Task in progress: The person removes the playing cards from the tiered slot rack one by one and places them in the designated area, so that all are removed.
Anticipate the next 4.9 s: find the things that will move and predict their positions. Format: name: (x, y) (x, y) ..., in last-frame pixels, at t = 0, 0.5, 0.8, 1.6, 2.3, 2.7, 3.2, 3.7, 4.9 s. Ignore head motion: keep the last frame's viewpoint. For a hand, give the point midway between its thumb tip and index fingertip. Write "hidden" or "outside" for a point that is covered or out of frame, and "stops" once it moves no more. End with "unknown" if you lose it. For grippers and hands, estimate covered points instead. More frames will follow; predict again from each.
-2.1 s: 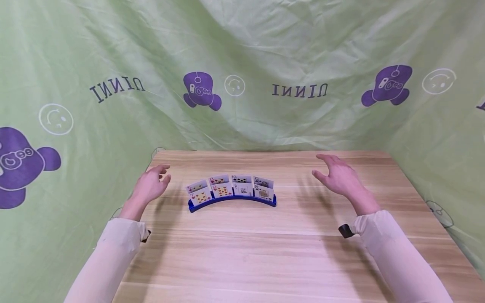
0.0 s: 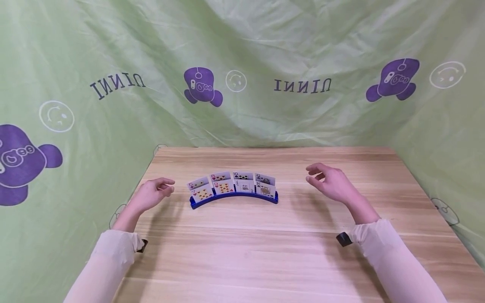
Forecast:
left hand: (172, 186) (172, 191) (176, 194) (180, 199) (184, 201) (186, 202) (188, 204) stops
right hand: (308, 174) (305, 180) (302, 183) (297, 185) (291, 189) (288, 190) (284, 191) (282, 191) (276, 191)

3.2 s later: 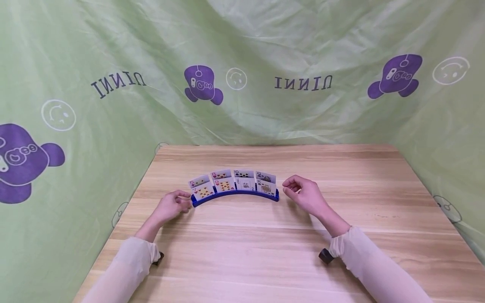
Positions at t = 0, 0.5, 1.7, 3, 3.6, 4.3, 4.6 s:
king of spades playing card: (266, 189) (266, 189) (266, 188) (269, 187) (273, 191) (287, 193) (292, 191)
right hand: (285, 189) (282, 189) (277, 189) (280, 186) (283, 186) (294, 184) (299, 181)

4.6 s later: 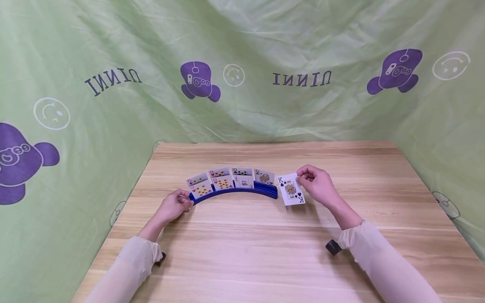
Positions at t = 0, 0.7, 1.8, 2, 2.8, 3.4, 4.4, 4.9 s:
king of spades playing card: (291, 189) (293, 177) (291, 173) stops
right hand: (298, 178) (301, 166) (299, 164) (299, 165) (302, 169) (301, 168) (298, 166) (295, 167)

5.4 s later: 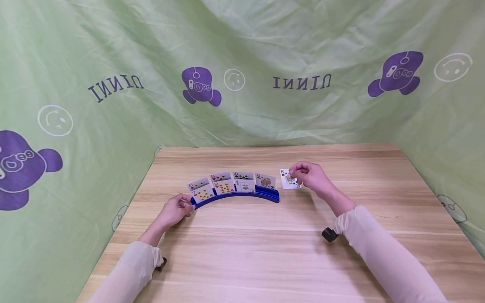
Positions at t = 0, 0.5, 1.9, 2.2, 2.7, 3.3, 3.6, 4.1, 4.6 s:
black queen playing card: (265, 181) (265, 181) (265, 181) (266, 181) (269, 177) (276, 172) (280, 170) (286, 170) (292, 169)
right hand: (292, 173) (286, 178) (274, 181) (275, 180) (278, 172) (285, 165) (289, 163) (295, 161) (300, 160)

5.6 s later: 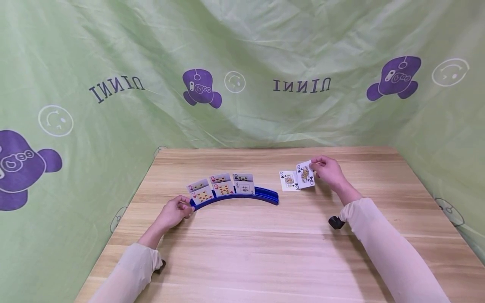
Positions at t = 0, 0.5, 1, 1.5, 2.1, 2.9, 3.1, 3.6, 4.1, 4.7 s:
right hand: (313, 165) (315, 168) (317, 172) (317, 173) (311, 171) (296, 173) (293, 174) (286, 179) (277, 181) (269, 184)

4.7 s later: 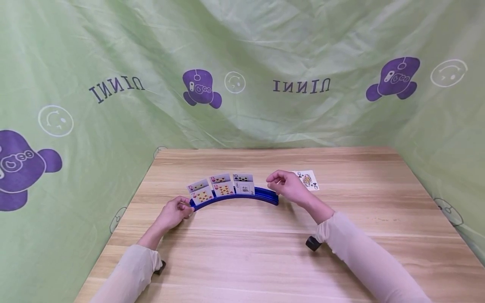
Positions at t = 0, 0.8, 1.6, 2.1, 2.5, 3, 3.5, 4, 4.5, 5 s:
joker playing card: (244, 189) (244, 189) (245, 189) (246, 189) (249, 189) (258, 188) (269, 184) (280, 178) (290, 174) (302, 173)
right hand: (269, 184) (260, 186) (254, 188) (254, 187) (258, 184) (265, 180) (275, 174) (287, 168) (298, 163) (310, 162)

